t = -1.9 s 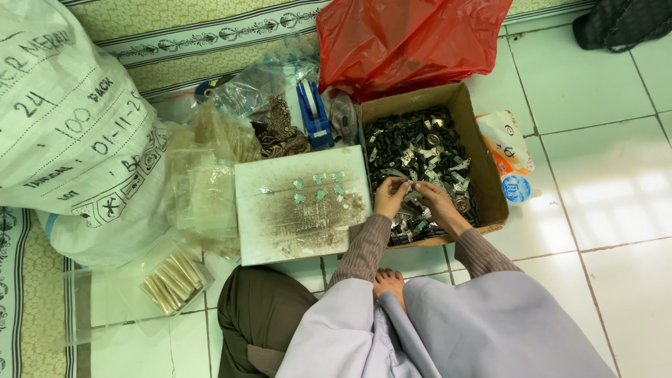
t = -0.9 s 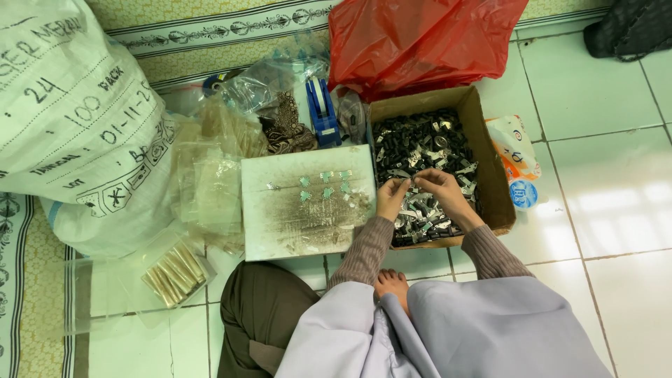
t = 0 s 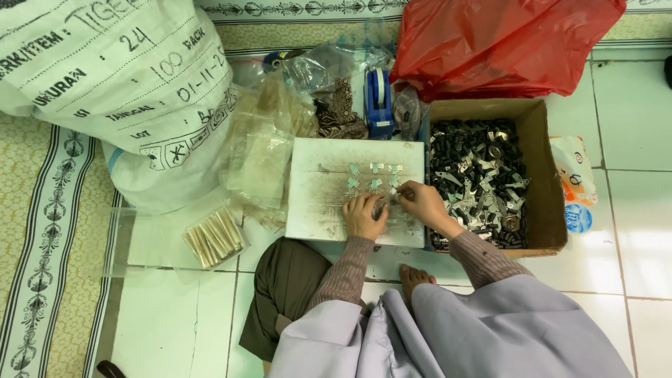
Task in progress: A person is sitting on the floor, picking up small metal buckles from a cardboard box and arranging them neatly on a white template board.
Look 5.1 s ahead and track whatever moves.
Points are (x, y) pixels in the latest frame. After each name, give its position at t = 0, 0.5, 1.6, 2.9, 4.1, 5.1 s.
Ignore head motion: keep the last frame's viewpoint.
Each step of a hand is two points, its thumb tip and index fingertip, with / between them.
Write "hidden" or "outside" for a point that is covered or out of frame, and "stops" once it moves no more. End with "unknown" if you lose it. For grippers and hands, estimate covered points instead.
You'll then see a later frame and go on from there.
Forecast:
left hand: (386, 204)/(382, 196) (390, 202)/(388, 197) (379, 193)/(374, 183) (436, 222)/(436, 219) (462, 197)/(457, 193) (457, 193)/(453, 192)
right hand: (402, 199)/(401, 192) (405, 194)/(401, 189) (417, 193)/(413, 180) (452, 225)/(457, 213) (473, 194)/(469, 195) (477, 192)/(472, 191)

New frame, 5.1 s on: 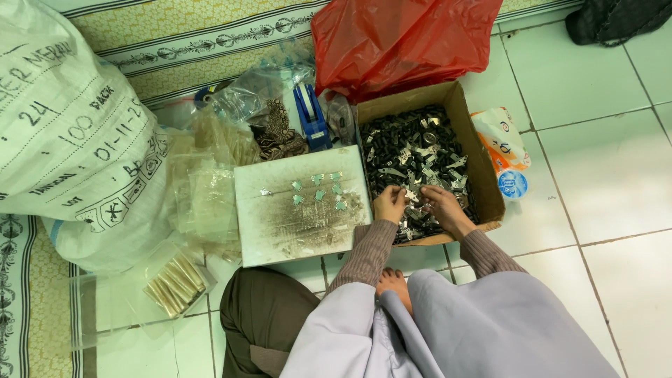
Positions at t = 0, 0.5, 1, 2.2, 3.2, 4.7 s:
small silver metal buckle: (410, 194) (412, 194) (412, 195) (318, 214) (321, 213) (325, 206)
left hand: (405, 192)/(402, 191) (409, 197)/(409, 191) (408, 197)/(409, 190) (325, 221)/(319, 216) (326, 219)/(318, 209) (394, 215)/(397, 200)
right hand: (421, 188)/(418, 187) (419, 192)/(419, 191) (414, 193)/(415, 190) (332, 210)/(331, 206) (341, 212)/(338, 199) (403, 220)/(404, 199)

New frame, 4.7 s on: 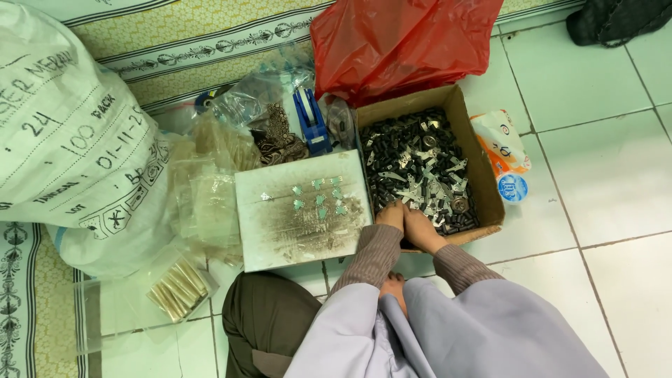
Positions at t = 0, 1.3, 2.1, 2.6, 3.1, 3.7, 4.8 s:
small silver metal buckle: hidden (402, 193) (405, 193) (398, 184) (319, 212) (309, 222) (307, 218)
left hand: (394, 221)/(397, 205) (401, 199)/(400, 189) (406, 195)/(404, 185) (396, 185)/(394, 183) (325, 219)/(321, 210) (318, 223)/(306, 215) (305, 219)/(293, 210)
right hand: (403, 225)/(404, 205) (413, 199)/(416, 190) (411, 199)/(413, 194) (401, 190)/(401, 183) (354, 204)/(353, 195) (326, 221)/(322, 216) (363, 186)/(364, 175)

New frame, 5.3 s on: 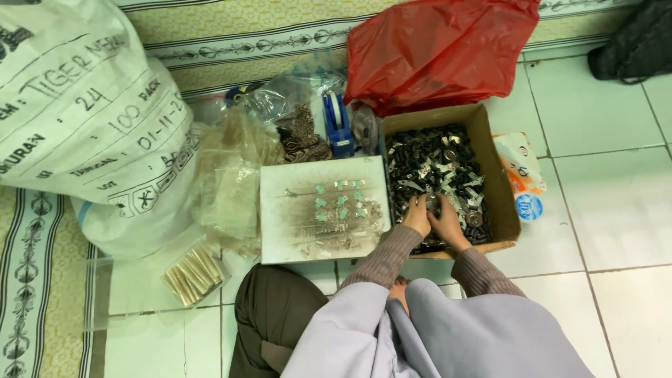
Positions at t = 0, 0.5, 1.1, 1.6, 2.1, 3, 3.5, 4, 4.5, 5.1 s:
small silver metal buckle: hidden hidden (425, 201) (425, 196) (425, 199) (430, 201) (430, 196) (396, 204) (351, 207) hidden
left hand: (425, 218)/(425, 195) (407, 216)/(406, 210) (419, 210)/(415, 204) (422, 199)/(417, 193) (426, 202)/(421, 196) (427, 199)/(424, 204) (424, 195)/(423, 195) (393, 207)/(393, 208) (324, 221)/(319, 221) (314, 220)/(309, 214)
right hand: (427, 210)/(436, 191) (424, 223)/(419, 202) (433, 204)/(433, 200) (430, 199)/(430, 194) (432, 206)/(429, 201) (435, 204)/(434, 201) (436, 205)/(437, 195) (400, 206)/(400, 202) (351, 215)/(350, 204) (369, 186)/(373, 179)

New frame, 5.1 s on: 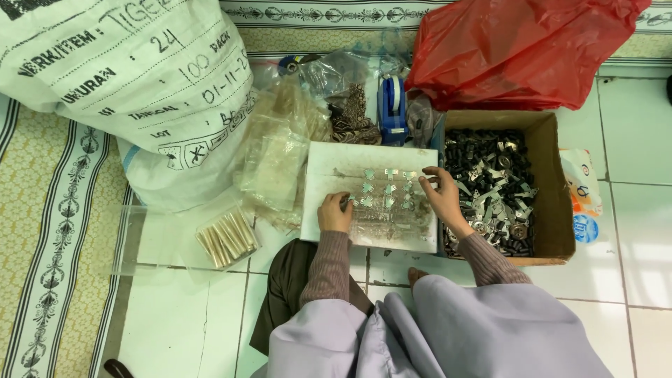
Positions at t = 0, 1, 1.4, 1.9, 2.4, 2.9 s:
small clear plastic bag: hidden (281, 172) (277, 171) (331, 184) (349, 207) (351, 202)
left hand: (352, 202)/(347, 195) (292, 202)/(273, 193) (290, 193)/(284, 191) (322, 204)/(312, 196) (323, 206)/(325, 202) (315, 221)/(313, 198)
right hand: (421, 177)/(425, 169) (300, 205)/(293, 186) (288, 197)/(292, 186) (337, 183)/(330, 179) (365, 212)/(370, 185) (397, 197)/(401, 213)

